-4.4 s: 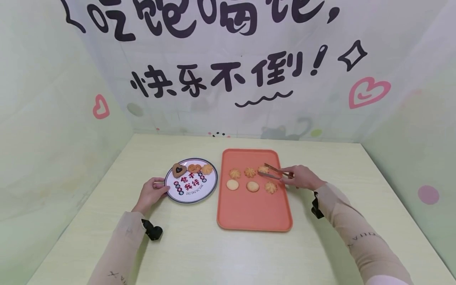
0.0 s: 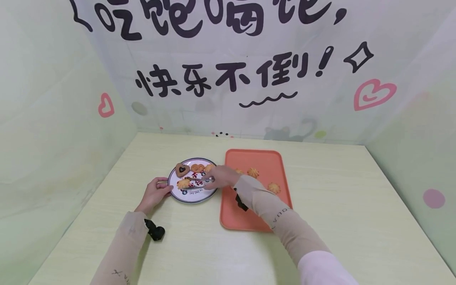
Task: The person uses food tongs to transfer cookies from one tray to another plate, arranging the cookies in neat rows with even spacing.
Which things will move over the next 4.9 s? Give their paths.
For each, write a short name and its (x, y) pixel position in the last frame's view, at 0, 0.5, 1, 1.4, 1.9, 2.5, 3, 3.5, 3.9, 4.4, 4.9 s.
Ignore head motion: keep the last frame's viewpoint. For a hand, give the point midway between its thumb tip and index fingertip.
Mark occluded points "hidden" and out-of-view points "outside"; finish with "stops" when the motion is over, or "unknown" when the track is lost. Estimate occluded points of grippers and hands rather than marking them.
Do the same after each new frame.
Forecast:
metal food tongs: (198, 184) (197, 182) (193, 182) (193, 182) (195, 182) (198, 180) (220, 160) (246, 153) (265, 165) (268, 174) (267, 174)
right hand: (203, 186) (201, 185) (198, 184) (198, 185) (199, 184) (203, 182) (223, 164) (250, 156) (269, 169) (271, 178) (270, 178)

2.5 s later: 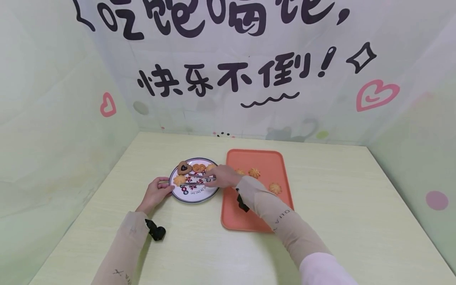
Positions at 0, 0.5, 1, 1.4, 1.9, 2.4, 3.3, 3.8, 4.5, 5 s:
metal food tongs: (199, 180) (222, 160) (248, 153) (266, 166) (269, 175) (268, 175) (270, 173) (270, 167) (242, 162) (213, 174)
golden flower-shaped cookie: (254, 173) (254, 173) (254, 173) (254, 173) (254, 173) (254, 173) (255, 170) (255, 165) (228, 159) (201, 173)
right hand: (204, 182) (225, 164) (251, 156) (271, 169) (272, 178) (272, 179) (274, 177) (275, 173) (249, 169) (220, 178)

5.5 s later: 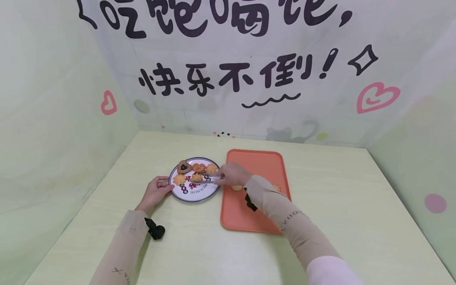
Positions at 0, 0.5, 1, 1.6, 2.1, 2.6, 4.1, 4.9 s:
metal food tongs: (209, 178) (209, 179) (209, 178) (211, 177) (224, 161) (249, 170) (254, 174) (240, 167)
golden flower-shaped cookie: (239, 175) (239, 175) (239, 175) (239, 175) (239, 175) (239, 175) (241, 170) (225, 162)
right hand: (215, 182) (214, 182) (213, 182) (216, 179) (228, 167) (254, 175) (259, 179) (246, 171)

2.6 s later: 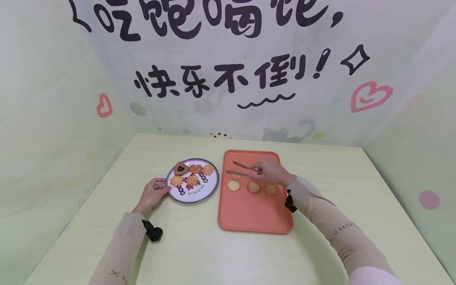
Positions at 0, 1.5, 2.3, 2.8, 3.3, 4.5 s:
metal food tongs: (245, 170) (250, 174) (236, 167) (221, 175) (219, 180) (222, 176)
golden flower-shaped cookie: (236, 176) (237, 171) (221, 163) (207, 173) (206, 180) (206, 181)
right hand: (250, 175) (255, 179) (242, 171) (227, 180) (224, 184) (226, 179)

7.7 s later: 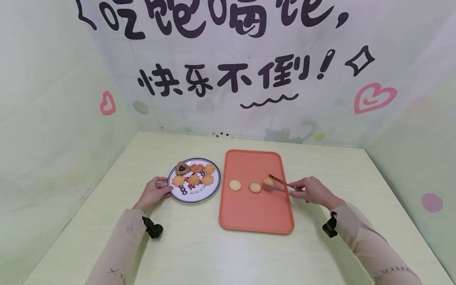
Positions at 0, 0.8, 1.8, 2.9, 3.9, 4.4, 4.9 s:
metal food tongs: (283, 186) (241, 177) (198, 186) (194, 189) stops
golden flower-shaped cookie: (269, 182) (227, 174) (184, 186) (181, 190) stops
right hand: (290, 192) (248, 180) (201, 190) stops

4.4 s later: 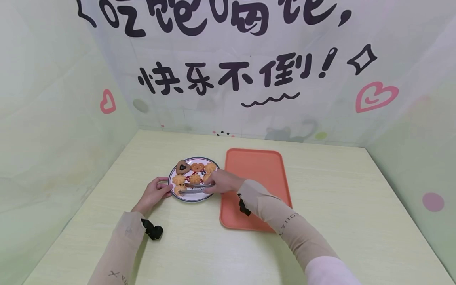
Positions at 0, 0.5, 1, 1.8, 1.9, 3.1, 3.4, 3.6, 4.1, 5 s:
metal food tongs: (197, 188) (196, 189) (203, 179) (245, 163) (252, 166) (271, 189) (271, 189) (272, 187) (261, 181) (219, 184)
plain round cookie: (256, 187) (256, 187) (256, 187) (256, 187) (256, 187) (257, 186) (256, 185) (256, 183) (246, 178) (204, 184)
right hand: (203, 192) (202, 192) (209, 184) (251, 169) (258, 171) (278, 195) (278, 195) (279, 193) (270, 186) (228, 188)

